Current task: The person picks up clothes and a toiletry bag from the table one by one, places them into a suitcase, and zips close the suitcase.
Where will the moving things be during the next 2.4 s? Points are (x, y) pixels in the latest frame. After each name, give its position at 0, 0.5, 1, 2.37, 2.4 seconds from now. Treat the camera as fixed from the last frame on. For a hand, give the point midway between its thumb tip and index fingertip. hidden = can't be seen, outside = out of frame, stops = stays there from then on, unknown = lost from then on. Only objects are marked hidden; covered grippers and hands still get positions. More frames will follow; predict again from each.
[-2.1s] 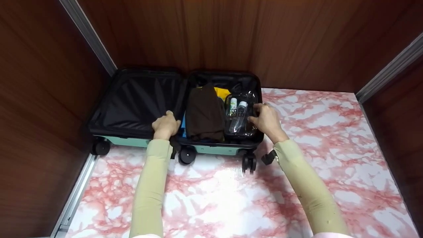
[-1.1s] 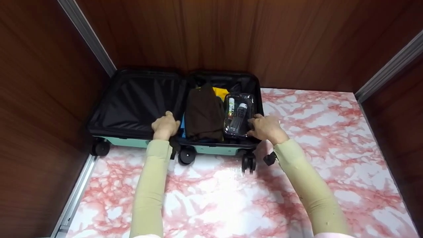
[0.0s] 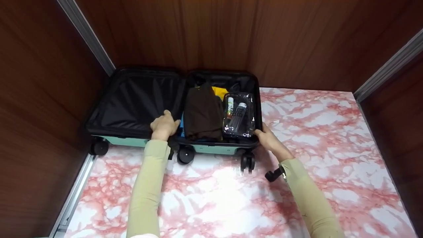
left hand: (176, 113) (163, 112) (139, 114) (118, 134) (118, 134)

